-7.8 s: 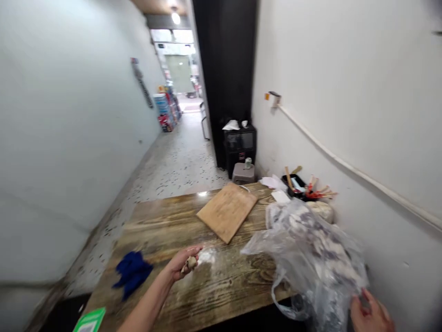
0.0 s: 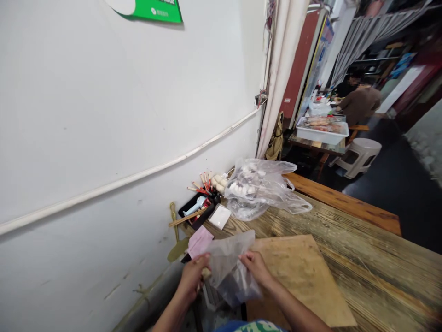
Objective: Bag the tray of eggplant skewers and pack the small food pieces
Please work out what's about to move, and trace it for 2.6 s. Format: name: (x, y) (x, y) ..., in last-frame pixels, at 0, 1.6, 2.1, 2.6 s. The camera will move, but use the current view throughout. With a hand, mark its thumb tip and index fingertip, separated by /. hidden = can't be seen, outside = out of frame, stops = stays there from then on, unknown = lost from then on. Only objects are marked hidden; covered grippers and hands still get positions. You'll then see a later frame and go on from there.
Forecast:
small translucent plastic bag: (229, 269) (197, 272) (240, 245) (239, 240)
handful of small beige food pieces: (206, 273) hidden hidden (225, 236)
right hand: (240, 258)/(246, 267) (203, 293)/(197, 297) (267, 226)/(265, 239) (242, 260)/(235, 254)

